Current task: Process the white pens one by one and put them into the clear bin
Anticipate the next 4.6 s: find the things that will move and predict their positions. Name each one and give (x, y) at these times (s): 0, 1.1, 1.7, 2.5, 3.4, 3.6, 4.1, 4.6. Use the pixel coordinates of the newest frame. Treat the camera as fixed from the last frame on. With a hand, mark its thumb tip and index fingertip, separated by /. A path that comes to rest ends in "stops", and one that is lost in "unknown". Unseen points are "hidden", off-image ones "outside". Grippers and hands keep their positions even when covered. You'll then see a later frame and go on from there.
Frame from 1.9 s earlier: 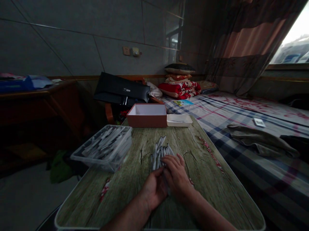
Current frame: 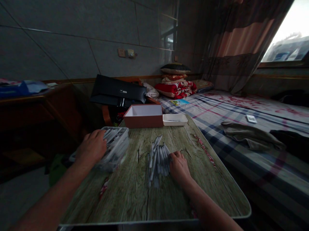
white pen: hidden (157, 156) (156, 157) (151, 166) (150, 157) stops
left hand: (106, 139)/(108, 132) (161, 156)/(163, 159) (157, 154)/(162, 161) (157, 159)/(160, 160) (155, 155)/(157, 156) stops
right hand: (174, 163)/(169, 159) (162, 163)/(160, 165) (161, 164)/(156, 166) (168, 155)/(172, 165) (167, 155)/(167, 166) (166, 159)/(167, 159) (168, 154)/(166, 163) (165, 157)/(166, 164)

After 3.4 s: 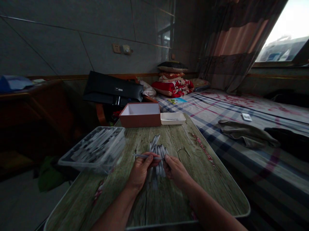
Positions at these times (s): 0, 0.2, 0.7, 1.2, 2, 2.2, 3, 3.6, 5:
white pen: (148, 157) (149, 156) (148, 157) (148, 156) (144, 155) (145, 156) (149, 158) (152, 172) (84, 125)
left hand: (153, 155)/(155, 156) (153, 155)/(155, 156) (153, 155)/(155, 156) (153, 155)/(155, 156) (145, 151)/(149, 155) (146, 152)/(150, 155) (150, 154)/(152, 155) (156, 162)/(159, 159) (89, 131)/(91, 131)
right hand: (165, 155)/(166, 167) (164, 159)/(165, 159) (166, 154)/(164, 164) (163, 158)/(165, 164) (165, 165)/(162, 164) (161, 163)/(163, 169) (159, 172)/(161, 174) (171, 160)/(167, 158) (167, 167)/(161, 161)

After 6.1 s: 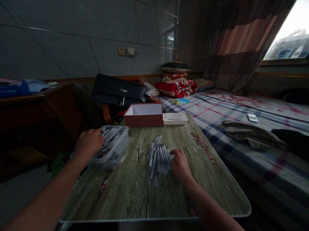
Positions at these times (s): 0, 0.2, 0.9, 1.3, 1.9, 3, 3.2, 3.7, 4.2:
white pen: hidden hidden (165, 160) (158, 158) (158, 157) (157, 170) (160, 160) (152, 156) (151, 156)
left hand: (104, 134)/(102, 132) (121, 137)/(122, 133) (162, 158)/(162, 151) (160, 154)/(164, 156) (159, 152)/(162, 159) (162, 158)/(166, 158) (166, 166)/(168, 158) (158, 155)/(159, 154) (158, 155)/(159, 155)
right hand: (175, 161)/(170, 155) (175, 162)/(172, 157) (169, 157)/(166, 154) (163, 163)/(162, 168) (161, 160)/(162, 164) (170, 151)/(173, 163) (173, 149)/(174, 162) (166, 155)/(167, 162) (169, 153)/(168, 160)

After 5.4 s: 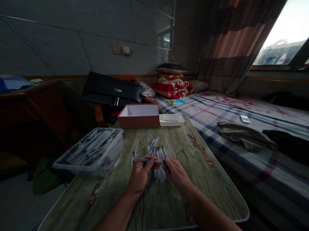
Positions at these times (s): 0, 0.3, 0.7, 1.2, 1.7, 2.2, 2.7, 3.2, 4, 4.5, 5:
white pen: (147, 160) (147, 160) (138, 158) (142, 158) (131, 159) (147, 159) (144, 163) (158, 178) (131, 162) (85, 133) hidden
left hand: (154, 159)/(156, 159) (154, 159)/(156, 160) (140, 153)/(143, 156) (145, 155)/(148, 159) (132, 152)/(134, 150) (153, 161)/(154, 155) (147, 156)/(149, 154) (159, 166)/(161, 166) (139, 161)/(139, 154) (89, 138)/(90, 133) (90, 140)/(93, 132)
right hand: (166, 157)/(165, 168) (165, 158)/(164, 168) (163, 166)/(165, 166) (161, 170)/(161, 170) (157, 195)/(156, 192) (160, 170)/(157, 174) (164, 161)/(165, 165) (160, 168)/(154, 167) (167, 161)/(164, 164) (166, 162)/(163, 166) (175, 156)/(171, 155)

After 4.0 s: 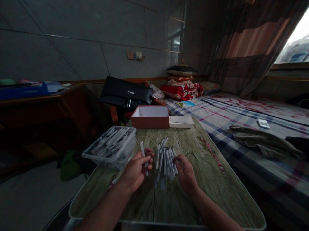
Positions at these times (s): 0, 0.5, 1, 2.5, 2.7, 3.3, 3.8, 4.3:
white pen: (144, 158) (105, 130) hidden hidden hidden hidden hidden hidden
white pen: hidden hidden hidden (168, 160) (168, 158) (166, 156) (162, 166) (157, 175)
left hand: (151, 158)/(151, 151) (108, 135)/(109, 130) (109, 136)/(111, 129) (170, 158)/(173, 158) (171, 157)/(173, 157) (169, 155)/(173, 160) (164, 157)/(166, 150) (167, 167)/(169, 166)
right hand: (176, 161)/(173, 163) (176, 162)/(173, 165) (184, 156)/(181, 155) (172, 167)/(169, 162) (171, 166)/(168, 166) (171, 163)/(171, 168) (176, 164)/(174, 162) (177, 157)/(178, 167)

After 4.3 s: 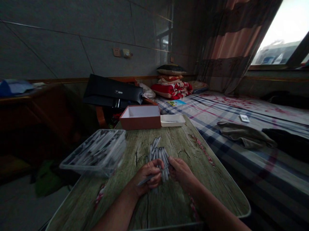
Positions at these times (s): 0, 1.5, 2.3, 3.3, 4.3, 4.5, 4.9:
white pen: (150, 178) (153, 160) (153, 160) (142, 158) (153, 173) (157, 173) (156, 177)
left hand: (159, 168)/(162, 167) (156, 158)/(158, 158) (156, 158)/(158, 159) (142, 153)/(145, 152) (154, 159)/(153, 163) (157, 161)/(161, 160) (158, 164)/(162, 163)
right hand: (169, 157)/(171, 167) (169, 162)/(170, 161) (170, 159)/(169, 163) (165, 186)/(168, 188) (172, 166)/(170, 162) (171, 166)/(168, 161) (161, 173)/(153, 158)

